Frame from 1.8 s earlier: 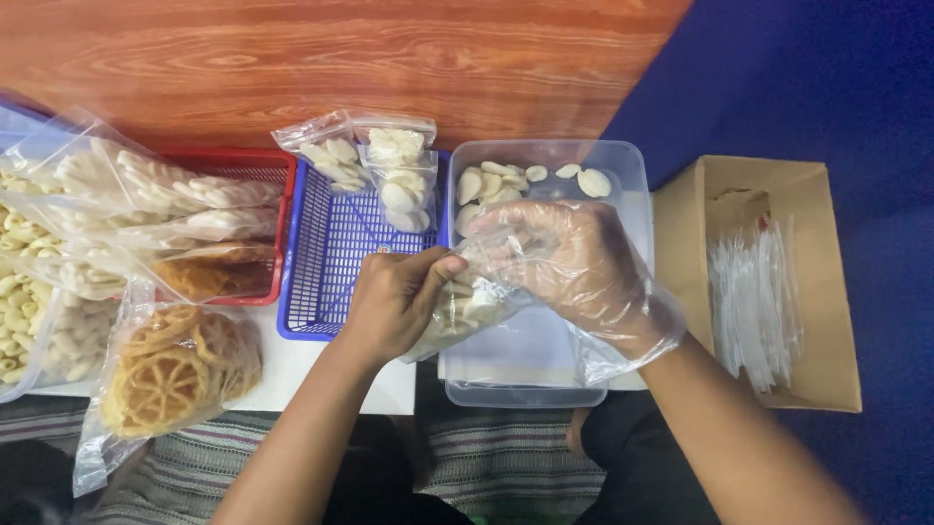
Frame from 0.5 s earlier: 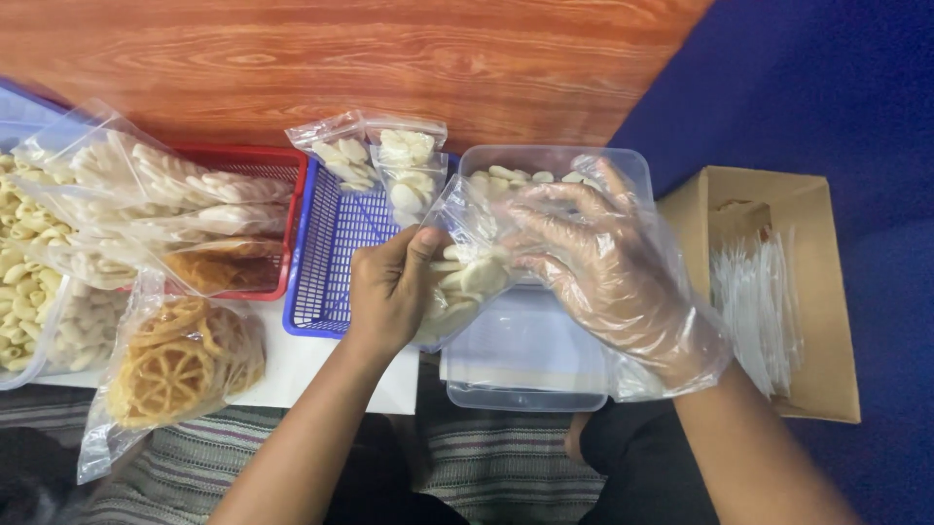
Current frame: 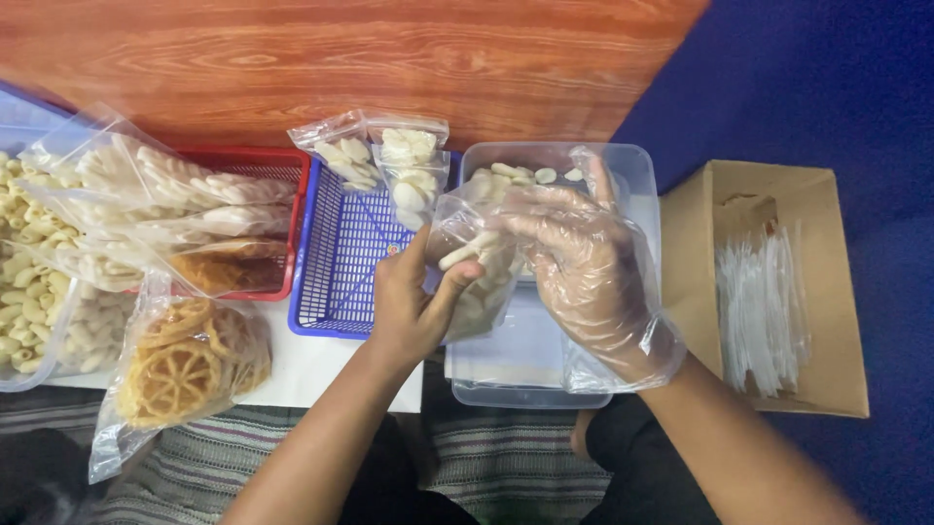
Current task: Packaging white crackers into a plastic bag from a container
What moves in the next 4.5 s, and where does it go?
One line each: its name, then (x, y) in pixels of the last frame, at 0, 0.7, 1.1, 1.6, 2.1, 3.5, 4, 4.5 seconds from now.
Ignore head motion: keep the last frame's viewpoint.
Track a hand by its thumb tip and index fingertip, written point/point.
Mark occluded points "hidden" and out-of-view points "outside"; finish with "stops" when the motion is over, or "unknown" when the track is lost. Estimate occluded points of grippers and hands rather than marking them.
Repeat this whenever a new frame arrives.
clear zip bag of white crackers: (474, 268) (475, 298) (472, 303) (471, 303) (468, 300) (441, 282) (434, 284) (435, 277)
left hand: (475, 265)/(459, 232) (484, 265)/(464, 267) (486, 267)/(476, 262) (487, 269)/(480, 256) (453, 243)/(459, 272) (422, 224)/(451, 230) stops
right hand: (519, 228)/(495, 224) (520, 252)/(486, 218) (500, 297)/(485, 205) (513, 280)/(484, 206) (509, 277)/(493, 200) (565, 239)/(557, 228) (489, 249)/(490, 238) (492, 258)/(494, 236)

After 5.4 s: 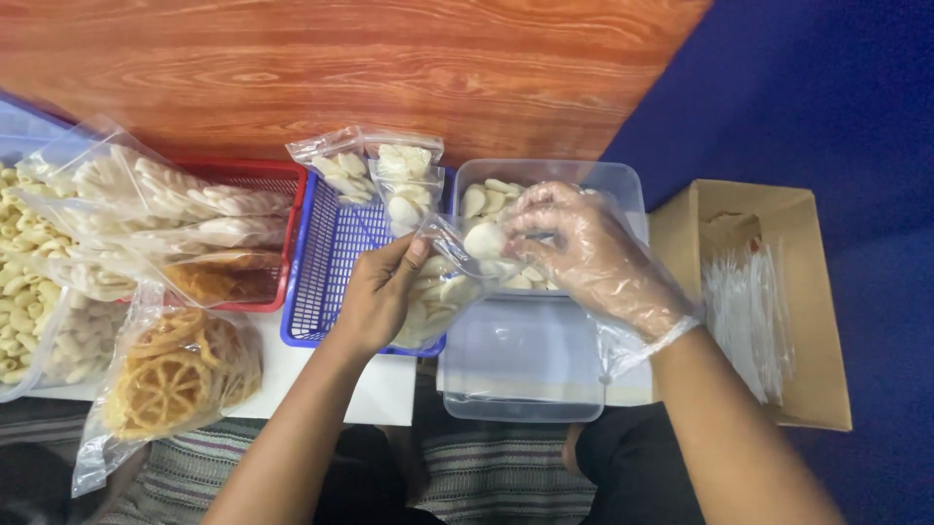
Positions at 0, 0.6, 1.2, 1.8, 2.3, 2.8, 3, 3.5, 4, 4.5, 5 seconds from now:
clear zip bag of white crackers: (436, 289) (452, 296) (461, 309) (439, 297) stops
small bunch of white crackers: (486, 241) (472, 266) hidden hidden hidden hidden hidden hidden hidden hidden hidden
left hand: (420, 243)/(444, 251) (439, 263)/(452, 279) (448, 265)/(458, 293) (424, 244)/(451, 259) (419, 239)/(445, 251) stops
right hand: (505, 241)/(499, 233) (472, 288)/(475, 287) (465, 261)/(483, 271) (549, 241)/(543, 224) (525, 258)/(534, 234) (550, 234)/(548, 234) (521, 240)/(523, 237) (509, 245)/(517, 246) (507, 255)/(502, 242) (505, 253)/(501, 251) (490, 250)/(487, 257)

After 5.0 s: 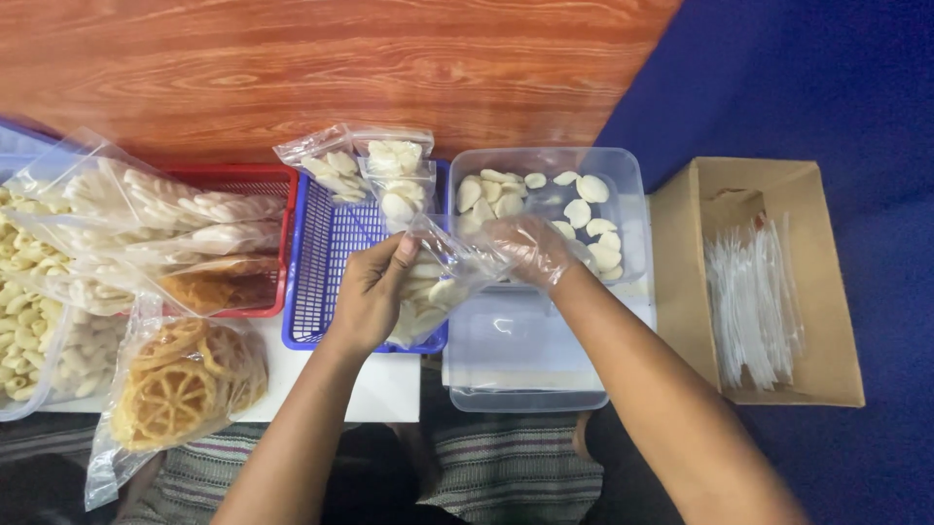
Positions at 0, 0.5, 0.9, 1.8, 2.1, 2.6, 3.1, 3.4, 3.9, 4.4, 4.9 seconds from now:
clear zip bag of white crackers: (432, 289) (426, 293) (435, 285) (463, 280) (464, 282) (468, 291) (477, 297) (467, 293) (466, 301) (468, 299) (461, 299)
small bunch of white crackers: hidden hidden (482, 226) (492, 253) (479, 254) (475, 279) hidden hidden hidden hidden hidden
left hand: (412, 236)/(440, 244) (407, 238)/(436, 252) (416, 231)/(446, 242) (433, 243)/(460, 249) (433, 246)/(457, 247) (449, 250)/(470, 262) (465, 258)/(476, 276) (451, 249)/(465, 277) (450, 258)/(463, 282) (451, 258)/(467, 278) (437, 257)/(450, 284)
right hand: (487, 242)/(485, 249) (486, 251)/(493, 258) (502, 218)/(507, 227) (496, 247)/(498, 241) (490, 247)/(490, 237) (507, 275)/(505, 272) (519, 285)/(521, 295) (501, 276)/(504, 279) (501, 300)/(509, 294) (507, 290)/(499, 289) (482, 276)/(511, 278)

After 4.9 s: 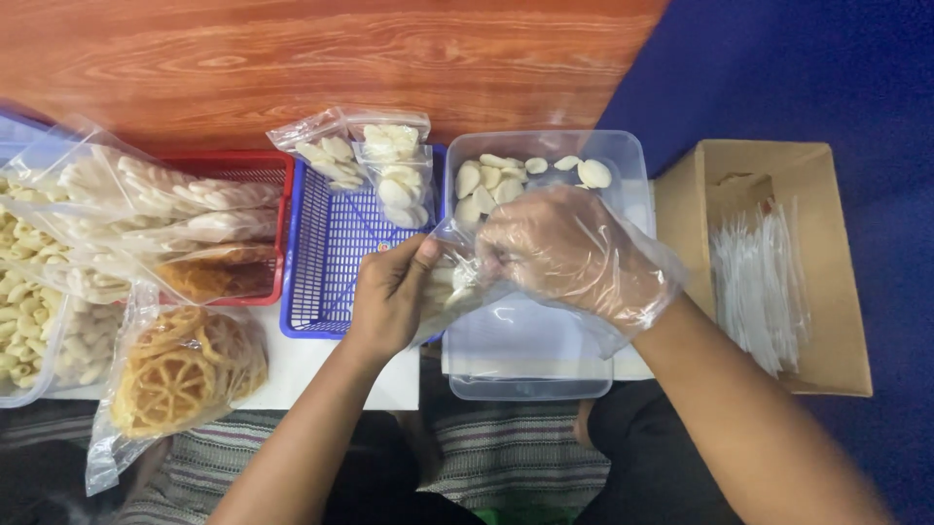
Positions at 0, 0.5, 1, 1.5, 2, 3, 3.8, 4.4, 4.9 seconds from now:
clear zip bag of white crackers: (454, 286) (461, 285) (462, 292) (466, 280) (450, 276) (470, 307) (466, 301) (469, 293) (453, 319)
left hand: (430, 244)/(444, 271) (438, 234)/(456, 262) (446, 242)/(461, 264) (439, 227)/(459, 253) (423, 224)/(443, 227) (452, 238)/(459, 237) (429, 239)/(437, 245) (441, 243)/(441, 244) (444, 245)/(443, 249)
right hand: (475, 263)/(504, 265) (492, 264)/(495, 247) (492, 251)/(505, 262) (490, 217)/(495, 222) (476, 237)/(457, 189) (472, 252)/(468, 240) (494, 251)/(490, 238) (505, 238)/(498, 237) (474, 264)/(472, 245)

